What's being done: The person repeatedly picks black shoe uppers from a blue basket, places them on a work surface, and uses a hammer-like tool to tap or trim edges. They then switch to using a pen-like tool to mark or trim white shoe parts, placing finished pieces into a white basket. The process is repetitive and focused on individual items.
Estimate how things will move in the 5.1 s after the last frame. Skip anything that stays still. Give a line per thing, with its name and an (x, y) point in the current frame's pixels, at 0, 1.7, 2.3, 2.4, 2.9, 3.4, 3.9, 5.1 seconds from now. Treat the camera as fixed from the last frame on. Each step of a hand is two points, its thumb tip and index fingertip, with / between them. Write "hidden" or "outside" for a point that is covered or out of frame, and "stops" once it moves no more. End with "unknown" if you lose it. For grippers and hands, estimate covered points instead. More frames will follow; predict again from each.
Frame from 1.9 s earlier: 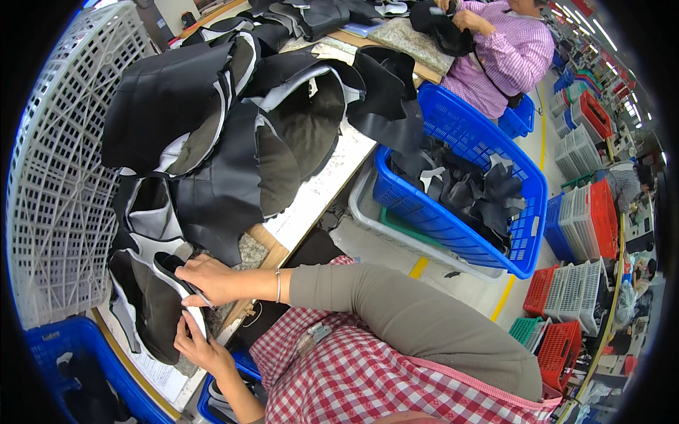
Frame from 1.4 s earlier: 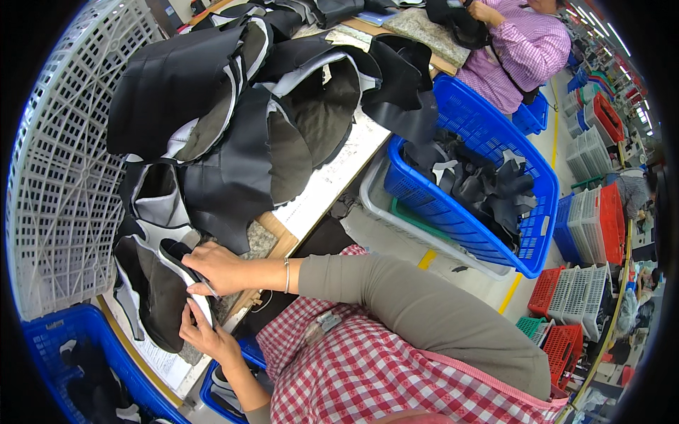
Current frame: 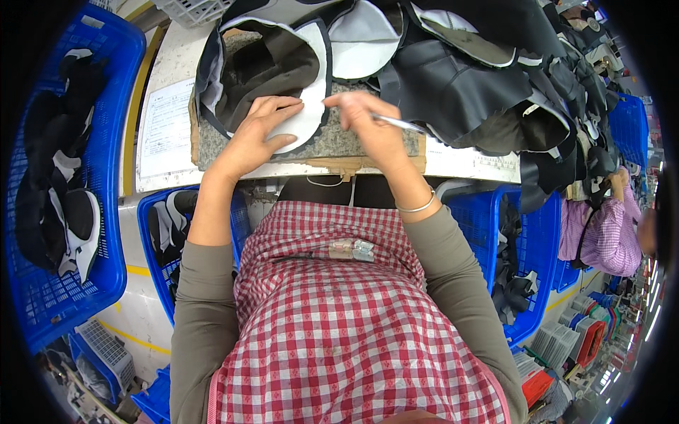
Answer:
silver marking pen: (395, 122) (438, 189) (446, 163) (444, 164) (407, 174) (429, 191) (388, 144) (383, 122)
black shoe upper with olive and white lining: (265, 79) outside outside stops
black shoe upper with olive and white lining: (76, 228) (76, 228) (76, 228) (76, 228) (74, 223) hidden (264, 72) (268, 33)
right hand: (341, 100)/(330, 94) (403, 164)/(389, 168) (422, 134)/(413, 126) (420, 136)/(411, 128) (372, 150)/(367, 149) (403, 164)/(382, 161) (340, 130)/(351, 129) (336, 121)/(349, 125)

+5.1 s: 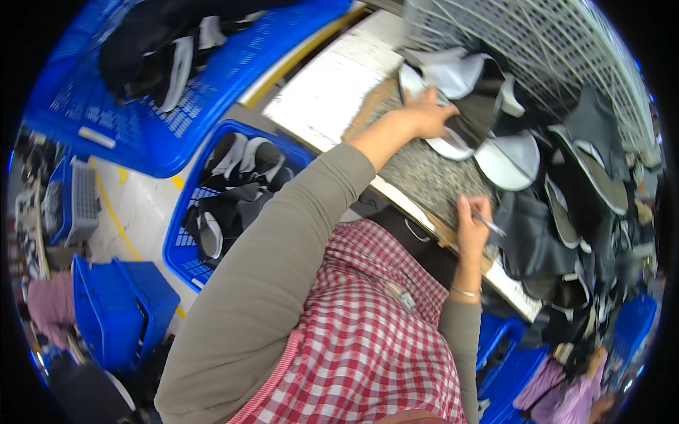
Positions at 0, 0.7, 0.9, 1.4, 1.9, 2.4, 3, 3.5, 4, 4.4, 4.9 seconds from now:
silver marking pen: (489, 224) (488, 233) (488, 232) (489, 225) (442, 180) (438, 181) (460, 205) (471, 218) (470, 218) (463, 211) (483, 222)
black shoe upper with olive and white lining: (170, 69) (171, 67) (184, 62) (374, 102) (379, 108) (380, 109) (371, 75) (358, 91) stops
black shoe upper with olive and white lining: (127, 64) (127, 64) (127, 64) (127, 64) (127, 64) (127, 64) (127, 64) (127, 64) (154, 78) outside (431, 113)
left hand: (440, 130)/(451, 112) (168, 93)/(154, 94) (172, 88)/(165, 90) (421, 136)/(411, 128) (405, 154)/(414, 150) (406, 156)/(416, 151) (319, 28)/(313, 23) (260, 40)/(261, 27) (132, 82)/(112, 77) outside (420, 185)/(429, 159)
right hand: (461, 200)/(466, 209) (465, 205)/(469, 215) (465, 204)/(468, 214) (471, 201)/(472, 208) (412, 162)/(421, 172) (410, 165)/(418, 175) (430, 185)/(436, 189) (441, 196)/(447, 203) (443, 197)/(451, 204) (438, 191)/(443, 197) (460, 192)/(463, 195)

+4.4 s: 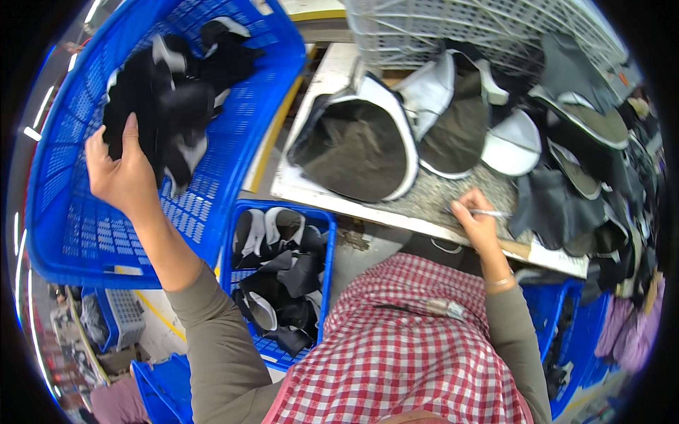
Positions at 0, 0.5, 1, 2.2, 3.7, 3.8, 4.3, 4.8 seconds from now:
silver marking pen: (483, 212) (504, 215) (476, 196) (499, 204) (498, 203) (481, 196) (468, 192) (395, 175)
black shoe upper with olive and white lining: (157, 119) (412, 132) (406, 131) (373, 96) (334, 75) stops
black shoe upper with olive and white lining: (125, 141) (125, 141) (125, 141) (125, 141) (403, 134) (404, 136) (402, 135) (397, 124)
black shoe upper with olive and white lining: (174, 85) (174, 85) (174, 85) (174, 85) (286, 194) (288, 180) (282, 185) (290, 204)
left hand: (140, 124)/(126, 126) (435, 204)/(433, 176) (432, 178)/(428, 165) (328, 77)/(333, 66) (418, 179)/(425, 146) (411, 182)/(429, 136) (409, 198)/(410, 164) (396, 202)/(404, 179)
right hand: (453, 203)/(460, 206) (473, 198)/(477, 198) (449, 188)/(457, 193) (470, 192)/(478, 202) (463, 192)/(470, 199) (449, 188)/(458, 194) (438, 184)/(449, 192) (368, 172)/(362, 149)

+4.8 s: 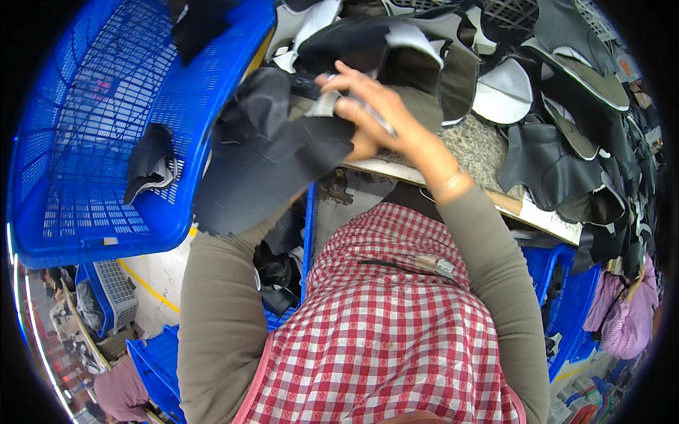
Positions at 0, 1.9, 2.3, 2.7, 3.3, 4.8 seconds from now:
silver marking pen: (373, 114) (444, 138) (460, 139) (456, 134) (444, 134) (410, 177)
black shoe upper with olive and white lining: (377, 66) hidden (472, 80) stops
black shoe upper with olive and white lining: (265, 154) (376, 73) (382, 74) (409, 84) (424, 93) (337, 29)
left hand: (378, 148)/(386, 125) (397, 121)/(401, 101) (397, 122)/(400, 106) (346, 77)/(334, 5) (322, 89)/(370, 48) (183, 49)/(162, 42)
right hand: (343, 110)/(336, 88) (414, 128)/(425, 134) (428, 129)/(437, 135) (424, 130)/(430, 136) (417, 137)/(423, 139) (388, 166)/(387, 154)

